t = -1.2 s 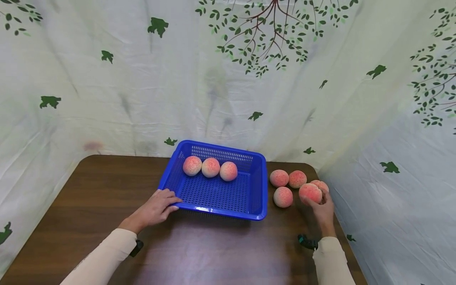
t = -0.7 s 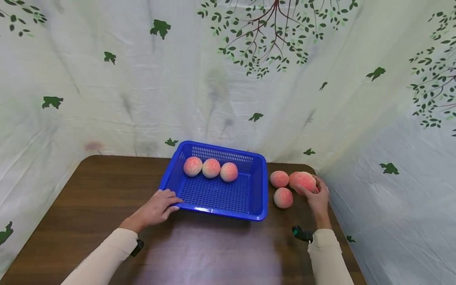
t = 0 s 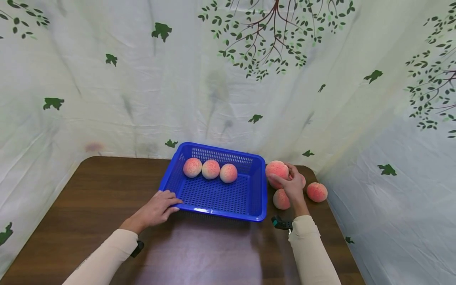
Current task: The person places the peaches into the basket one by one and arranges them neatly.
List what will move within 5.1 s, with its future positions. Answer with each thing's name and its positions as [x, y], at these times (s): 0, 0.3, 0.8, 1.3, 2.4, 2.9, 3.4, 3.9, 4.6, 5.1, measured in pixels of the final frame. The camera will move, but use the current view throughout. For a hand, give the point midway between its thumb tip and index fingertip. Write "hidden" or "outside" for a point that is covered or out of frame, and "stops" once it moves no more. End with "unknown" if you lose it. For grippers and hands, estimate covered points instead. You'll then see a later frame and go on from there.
pink and yellow peach: [276, 172] [264, 168] [242, 165] [221, 168] [190, 180] [186, 183] stops
right hand: [271, 168] [257, 165] [235, 163] [213, 165] [184, 178] [181, 181] stops

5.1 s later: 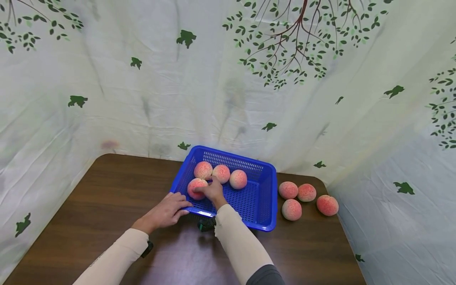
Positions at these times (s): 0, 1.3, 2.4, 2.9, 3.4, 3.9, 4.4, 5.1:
pink and yellow peach: [291, 210] [291, 210] [291, 210] [292, 208] [293, 208] [294, 208] [295, 200] [287, 191]
right hand: [194, 184] [245, 182] [288, 194] [287, 202] [285, 204] [287, 204] [291, 196] [279, 187]

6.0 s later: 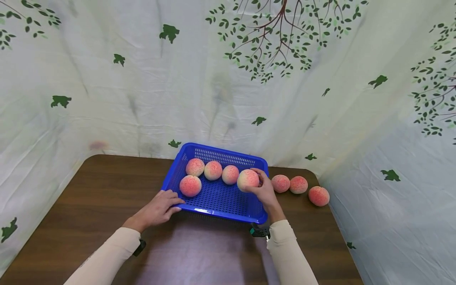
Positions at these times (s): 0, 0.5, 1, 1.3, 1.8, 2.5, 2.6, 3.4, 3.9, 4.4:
pink and yellow peach: [248, 180] [235, 181] [221, 180] [214, 182] [210, 186] stops
right hand: [241, 178] [228, 177] [213, 178] [208, 180] [204, 184] [203, 187] [203, 187] [209, 180] [232, 173] [257, 168]

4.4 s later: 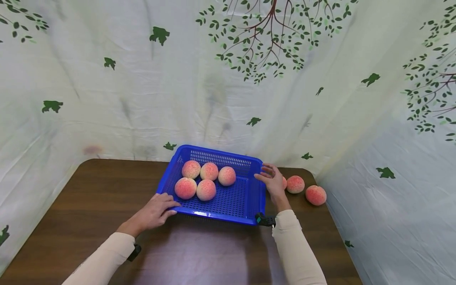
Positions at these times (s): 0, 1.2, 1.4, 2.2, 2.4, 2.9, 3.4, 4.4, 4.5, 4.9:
pink and yellow peach: [284, 183] [276, 183] [272, 184] [271, 185] [272, 185] [276, 184] [280, 183] [257, 179] [253, 178] [240, 182]
right hand: [253, 169] [269, 179] [267, 181] [264, 183] [265, 183] [269, 180] [274, 179] [249, 176] [245, 176] [233, 180]

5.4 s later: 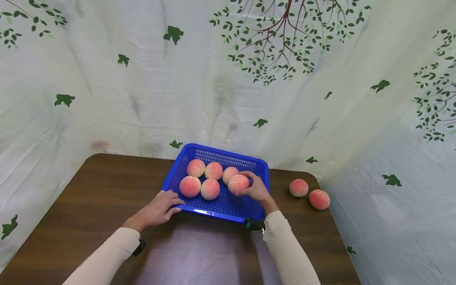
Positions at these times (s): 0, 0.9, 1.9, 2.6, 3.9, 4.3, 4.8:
pink and yellow peach: [239, 185] [229, 194] stops
right hand: [231, 184] [221, 192] [220, 192] [229, 183] [291, 179] [310, 182] [320, 191]

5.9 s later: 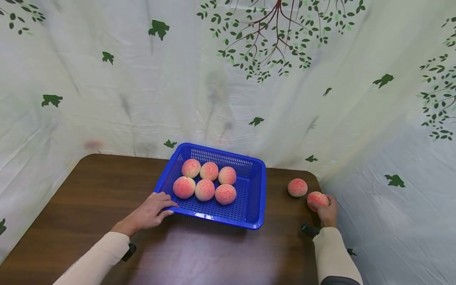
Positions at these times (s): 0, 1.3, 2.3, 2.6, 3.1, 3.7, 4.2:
pink and yellow peach: [317, 202] [305, 199] [265, 194] [250, 198] [235, 205] [231, 209] [233, 211]
right hand: [312, 199] [298, 192] [258, 189] [243, 193] [226, 202] [225, 209] [226, 209]

